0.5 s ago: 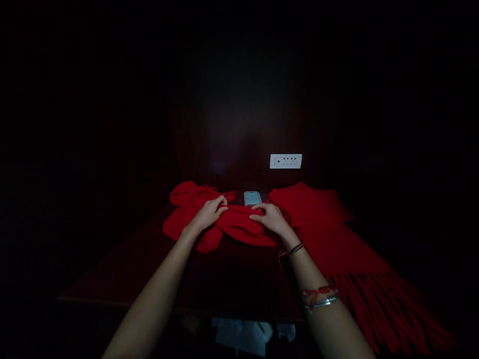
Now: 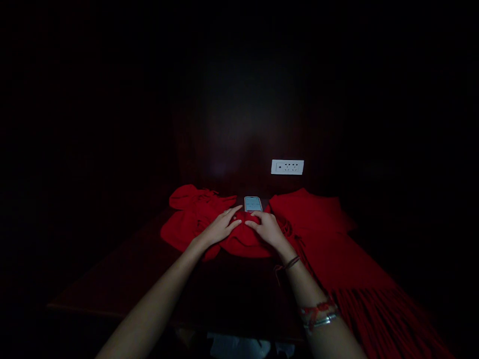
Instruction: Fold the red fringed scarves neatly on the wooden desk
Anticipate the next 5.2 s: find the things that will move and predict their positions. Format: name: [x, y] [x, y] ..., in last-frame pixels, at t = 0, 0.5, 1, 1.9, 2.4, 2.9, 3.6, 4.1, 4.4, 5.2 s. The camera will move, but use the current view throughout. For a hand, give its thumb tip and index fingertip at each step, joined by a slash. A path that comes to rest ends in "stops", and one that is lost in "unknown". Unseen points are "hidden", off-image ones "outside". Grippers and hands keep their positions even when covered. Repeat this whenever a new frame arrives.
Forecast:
red fringed scarf: [232, 238] [231, 231] [232, 235] [236, 232] [238, 230] [237, 227] [239, 234] [240, 235] [241, 229] [243, 224]
left hand: [241, 222]/[243, 207] [230, 208]/[231, 213] [238, 217]/[240, 220] [230, 217]/[235, 215] [230, 219]/[237, 217] [224, 211]/[229, 213] [233, 220]/[235, 221] [232, 227]/[234, 225] [225, 218]/[230, 217] [209, 216]/[217, 210]
right hand: [246, 221]/[247, 219] [271, 210]/[270, 212] [250, 218]/[247, 222] [255, 214]/[250, 216] [271, 211]/[265, 201] [267, 211]/[259, 211] [248, 220]/[244, 218] [264, 208]/[264, 211] [287, 195]/[284, 197] [278, 199]/[274, 202]

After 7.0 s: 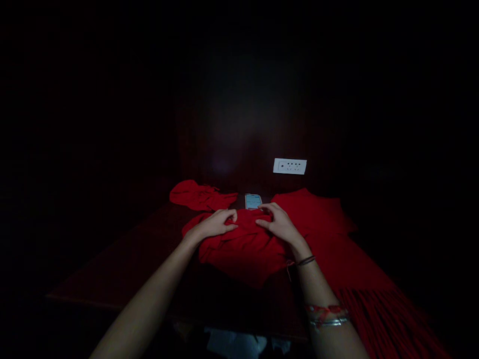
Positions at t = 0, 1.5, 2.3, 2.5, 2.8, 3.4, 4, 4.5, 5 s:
left hand: [237, 225]/[235, 223] [241, 222]/[238, 219] [207, 190]/[207, 192] [230, 204]/[229, 206] [245, 215]/[245, 218] [238, 210]/[236, 215] [237, 224]/[236, 223] [221, 218]/[225, 218] [239, 224]/[240, 220]
right hand: [256, 221]/[256, 212] [266, 218]/[266, 218] [262, 215]/[262, 218] [256, 219]/[256, 209] [241, 226]/[240, 207] [254, 212]/[252, 215] [251, 219]/[245, 208] [265, 207]/[263, 208] [258, 221]/[258, 220]

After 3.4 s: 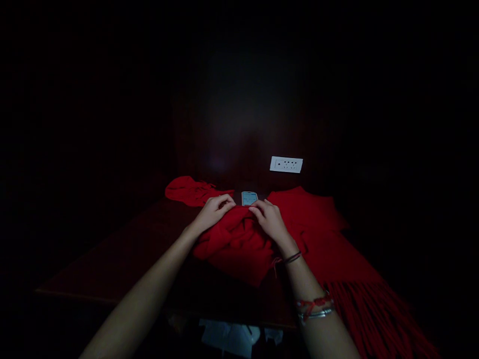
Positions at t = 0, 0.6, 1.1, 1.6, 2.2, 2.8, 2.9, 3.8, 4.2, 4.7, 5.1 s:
red fringed scarf: [238, 241] [241, 245] [246, 240] [243, 247] [247, 201] [260, 220] [256, 227] [248, 241] [247, 242] [243, 241] [241, 243]
left hand: [236, 205]/[234, 211] [234, 219]/[234, 218] [218, 213]/[223, 213] [237, 219]/[238, 216] [195, 109]/[196, 112] [203, 175]/[201, 180] [219, 182]/[218, 187] [237, 220]/[235, 225] [234, 219]/[237, 222] [216, 216]/[218, 219] [216, 217]/[220, 215]
right hand: [252, 208]/[249, 211] [249, 215]/[243, 203] [263, 203]/[260, 205] [255, 217]/[256, 216] [289, 158]/[288, 160] [325, 202]/[325, 194] [305, 208]/[303, 191] [264, 222]/[259, 224] [257, 220]/[253, 222] [259, 222]/[256, 224] [259, 214]/[255, 216]

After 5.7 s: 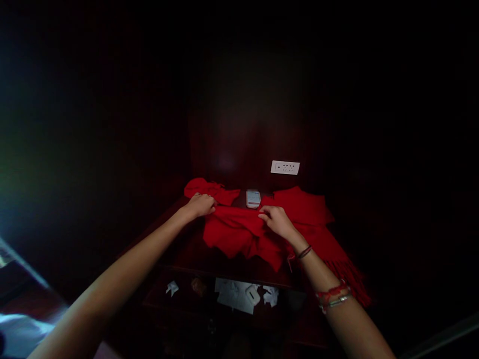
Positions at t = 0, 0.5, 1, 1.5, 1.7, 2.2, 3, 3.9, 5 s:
red fringed scarf: [242, 232] [244, 235] [247, 241] [250, 239] [252, 233] [249, 231] [250, 233] [251, 240] [253, 241]
left hand: [214, 208]/[214, 210] [242, 215]/[245, 214] [233, 212]/[234, 212] [234, 217]/[235, 215] [230, 209]/[231, 210] [212, 211]/[212, 211] [224, 204]/[225, 202] [244, 208]/[243, 208] [239, 206]/[238, 211]
right hand: [259, 215]/[257, 216] [258, 212]/[255, 212] [251, 222]/[249, 212] [259, 211]/[255, 214] [265, 205]/[262, 207] [269, 204]/[267, 204] [262, 205]/[261, 208] [253, 208]/[255, 212] [252, 207]/[252, 210]

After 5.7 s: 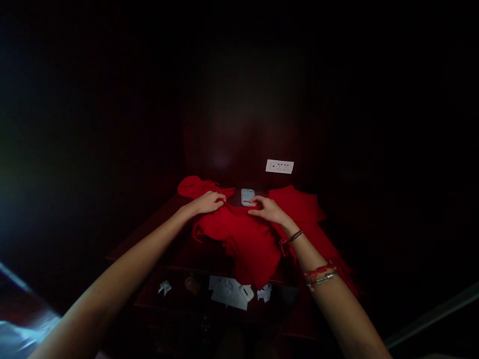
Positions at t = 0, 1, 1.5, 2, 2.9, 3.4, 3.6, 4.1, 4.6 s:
left hand: [222, 202]/[226, 206] [208, 203]/[213, 205] unknown

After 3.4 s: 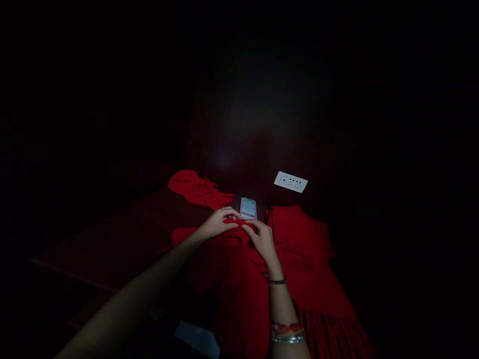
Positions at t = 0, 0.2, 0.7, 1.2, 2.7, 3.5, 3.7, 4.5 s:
left hand: [240, 226]/[242, 220] [238, 226]/[242, 219] [240, 224]/[239, 224] [232, 210]/[231, 212] [224, 202]/[223, 206] [236, 229]/[241, 217] [243, 234]/[244, 233] [243, 221]/[243, 225]
right hand: [245, 225]/[243, 223] [248, 223]/[245, 224] [245, 225]/[241, 225] [247, 226]/[244, 227] [251, 227]/[253, 231] [257, 235]/[255, 231] [262, 240]/[261, 227] [260, 245]/[264, 247]

